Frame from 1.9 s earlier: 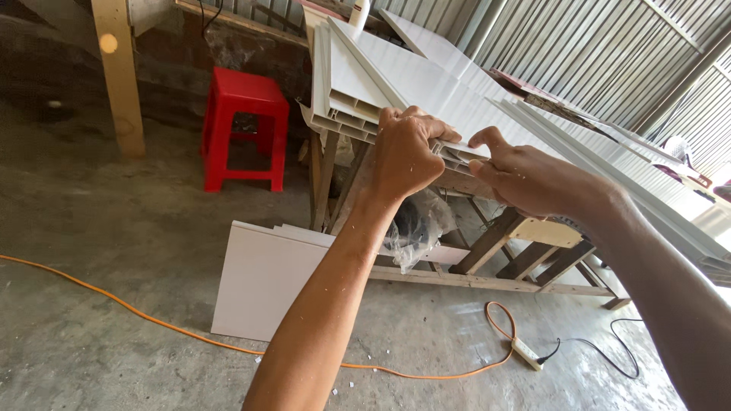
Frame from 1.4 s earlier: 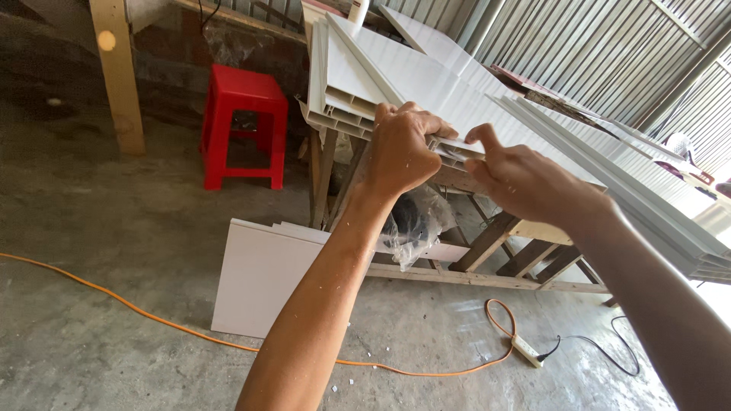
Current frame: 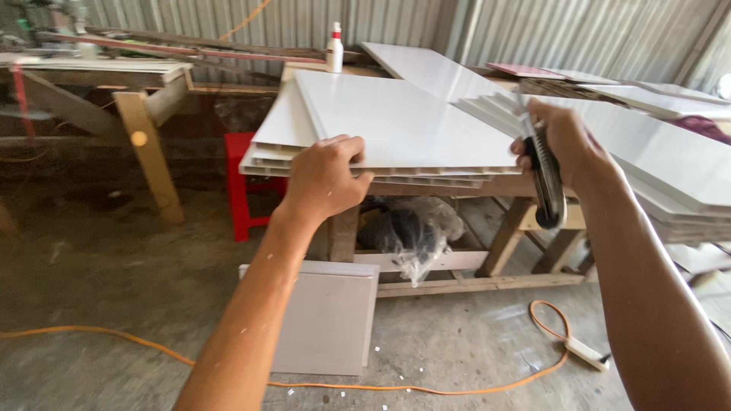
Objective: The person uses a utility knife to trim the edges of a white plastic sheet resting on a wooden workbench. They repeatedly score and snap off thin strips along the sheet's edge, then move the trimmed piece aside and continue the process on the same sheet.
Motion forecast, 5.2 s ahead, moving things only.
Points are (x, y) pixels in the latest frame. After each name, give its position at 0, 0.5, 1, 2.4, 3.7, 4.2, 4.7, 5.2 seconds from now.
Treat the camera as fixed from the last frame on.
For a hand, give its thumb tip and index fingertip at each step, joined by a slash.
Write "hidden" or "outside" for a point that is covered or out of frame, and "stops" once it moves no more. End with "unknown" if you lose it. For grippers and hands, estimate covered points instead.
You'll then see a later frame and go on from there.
black and silver utility knife: (541, 169) (602, 142) (517, 137) hidden (548, 166) stops
white hollow plastic panel: (394, 121) (403, 122) (407, 121) (402, 117) (417, 125) stops
left hand: (366, 175)/(356, 170) (345, 158)/(338, 161) (351, 162)/(348, 155) (335, 175)/(347, 168) (377, 362)/(415, 318) (325, 190)/(334, 180) (325, 186)/(338, 183) (321, 187)/(341, 182)
right hand: (531, 93)/(524, 121) (582, 138)/(629, 113) (536, 120)/(520, 131) (509, 176)/(497, 167) (408, 342)/(404, 338) (437, 199)/(447, 146) (409, 187)/(403, 149) (410, 188)/(405, 150)

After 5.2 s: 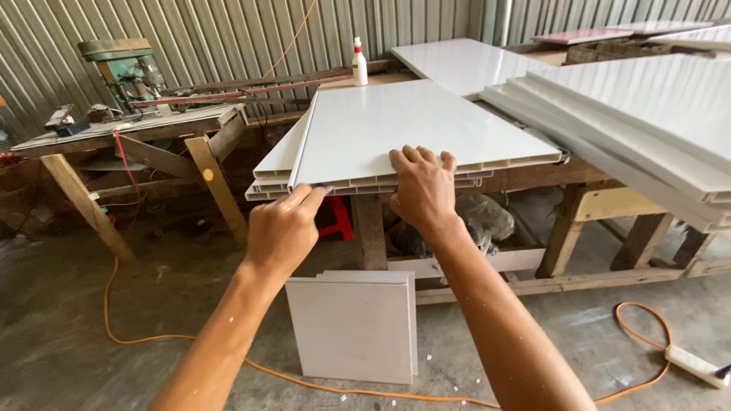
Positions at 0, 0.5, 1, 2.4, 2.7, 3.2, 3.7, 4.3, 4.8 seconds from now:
left hand: (302, 208)/(320, 201) (309, 196)/(322, 196) (304, 199)/(318, 198) (323, 190)/(326, 192) (322, 188)/(327, 191) (308, 192)/(309, 196) (288, 192)/(300, 199) (304, 185)/(308, 193) (306, 187)/(310, 193)

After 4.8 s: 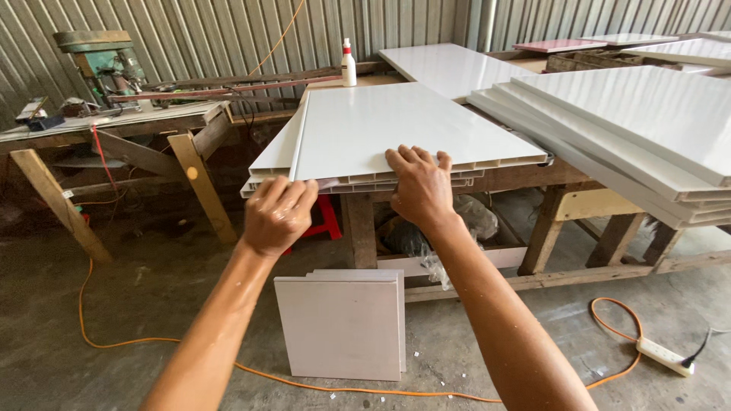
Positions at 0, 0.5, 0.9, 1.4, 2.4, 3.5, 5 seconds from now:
folded brown sandpaper: (326, 184) (294, 182) (376, 198) (562, 189) (535, 183) stops
white hollow plastic panel: (397, 128) (402, 127) (392, 130) (385, 128) (369, 138) (372, 140) (377, 137)
left hand: (306, 184)/(310, 190) (277, 187)/(281, 202) (388, 213)/(378, 207) (461, 189)/(467, 149) (483, 165)/(465, 157) (471, 158)/(464, 163) (485, 166)/(465, 156)
right hand: (404, 195)/(387, 156) (400, 196)/(388, 157) (406, 219)/(397, 177) (560, 200)/(560, 186) (529, 191)/(510, 172) (512, 184)/(509, 174) (520, 186)/(517, 173)

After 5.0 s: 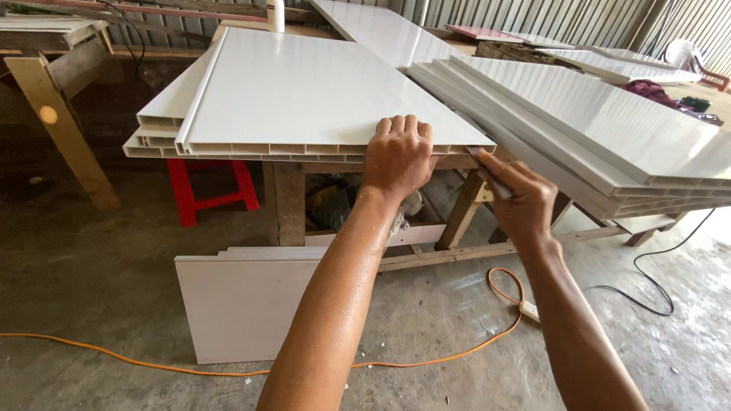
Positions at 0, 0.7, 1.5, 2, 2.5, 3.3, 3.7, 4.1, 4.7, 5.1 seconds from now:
folded brown sandpaper: (491, 174) (491, 177) (442, 183) (380, 173) (377, 172) (380, 159) (380, 157) (381, 161) (380, 165) (386, 185)
white hollow plastic panel: (318, 94) (314, 94) (317, 92) (306, 90) stops
left hand: (438, 143)/(417, 130) (440, 148)/(418, 130) (343, 152)/(341, 125) (340, 142)/(333, 129) (339, 137)/(333, 124) (342, 143)/(329, 123) (347, 151)/(330, 127) (344, 149)/(329, 128) (355, 159)/(331, 128) (361, 154)/(329, 126)
right hand: (476, 170)/(477, 155) (479, 171)/(480, 160) (419, 183)/(419, 168) (390, 168)/(371, 161) (374, 156)/(367, 150) (362, 163)/(362, 154) (359, 158)/(358, 151) (369, 169)/(365, 159) (365, 167)/(363, 156) (386, 167)/(369, 160)

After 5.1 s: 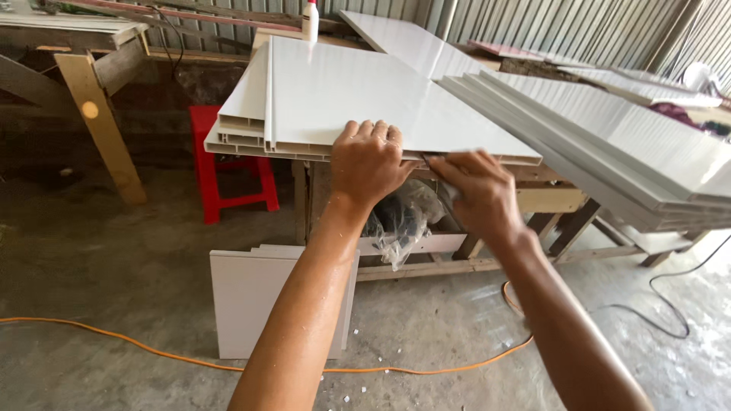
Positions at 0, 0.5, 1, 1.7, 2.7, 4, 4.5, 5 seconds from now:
folded brown sandpaper: (443, 192) (439, 183) (453, 176) (451, 172) (431, 171) (423, 171) (567, 202) hidden
white hollow plastic panel: (371, 100) (375, 99) (390, 98) (384, 100) (381, 99) (380, 102) (387, 101) (391, 100)
left hand: (419, 162)/(393, 134) (419, 155)/(393, 135) (436, 165)/(437, 144) (414, 159)/(421, 143) (409, 152)/(423, 140) (402, 163)/(421, 140) (412, 155)/(417, 160) (418, 152)/(417, 159)
right hand: (444, 175)/(429, 167) (435, 173)/(433, 161) (441, 166)/(451, 168) (459, 174)/(455, 178) (434, 178)/(426, 167) (425, 176)/(419, 164) (561, 218)/(567, 206) (503, 151)/(500, 152)

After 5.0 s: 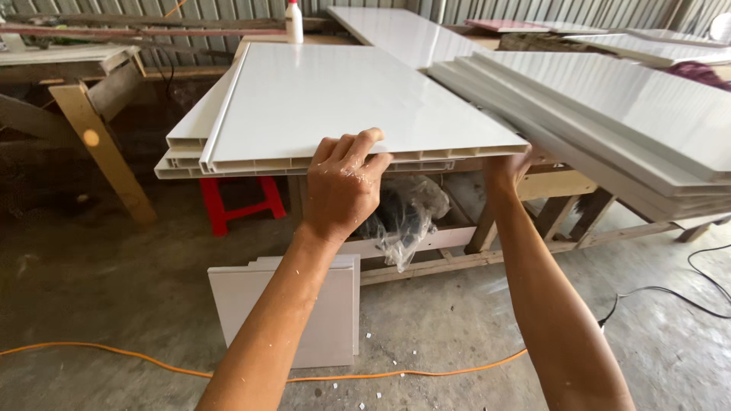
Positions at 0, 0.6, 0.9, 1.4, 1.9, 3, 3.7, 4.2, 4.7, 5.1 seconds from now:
black and silver utility knife: hidden hidden hidden hidden (534, 139) (451, 183) (401, 169) (400, 166) (405, 168) (408, 171)
white hollow plastic panel: (340, 100) (333, 102) (337, 103) (340, 97) (337, 98) (325, 101) (316, 103) (322, 103) (310, 105) (319, 103)
left hand: (379, 154)/(380, 162) (381, 155)/(381, 167) (382, 154)/(383, 165) (379, 157)/(386, 161) (378, 169)/(382, 169) (360, 157)/(343, 132) (354, 157)/(344, 133) (351, 154)/(347, 135) (344, 153)/(343, 134) (354, 155)/(343, 134)
right hand: (491, 137)/(488, 138) (481, 120)/(483, 123) (482, 146)/(494, 111) (496, 148)/(517, 132) (557, 144)/(538, 150) (420, 191)/(415, 150) (383, 167)/(389, 143) (409, 174)/(392, 151) (403, 168)/(404, 149) (412, 179)/(407, 149)

